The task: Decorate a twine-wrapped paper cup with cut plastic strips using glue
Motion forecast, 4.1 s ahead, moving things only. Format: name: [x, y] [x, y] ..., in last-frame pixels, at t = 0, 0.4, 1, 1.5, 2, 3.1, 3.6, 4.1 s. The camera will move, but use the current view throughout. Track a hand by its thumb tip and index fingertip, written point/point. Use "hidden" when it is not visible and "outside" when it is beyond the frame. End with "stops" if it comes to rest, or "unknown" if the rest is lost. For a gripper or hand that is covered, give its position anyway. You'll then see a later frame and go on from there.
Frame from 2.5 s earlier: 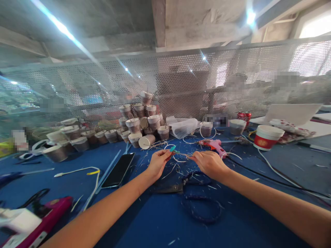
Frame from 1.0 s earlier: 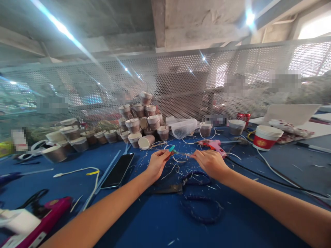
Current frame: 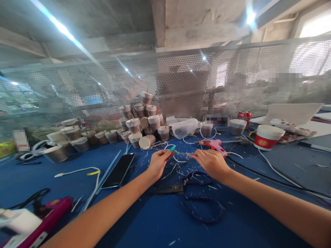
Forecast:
right hand: [192, 155]/[198, 158] [192, 156]/[198, 159] [192, 156]/[197, 161] [190, 157]/[197, 160] [192, 154]/[198, 159] [193, 157]/[188, 159] [189, 159]/[194, 163] [189, 158]/[195, 162]

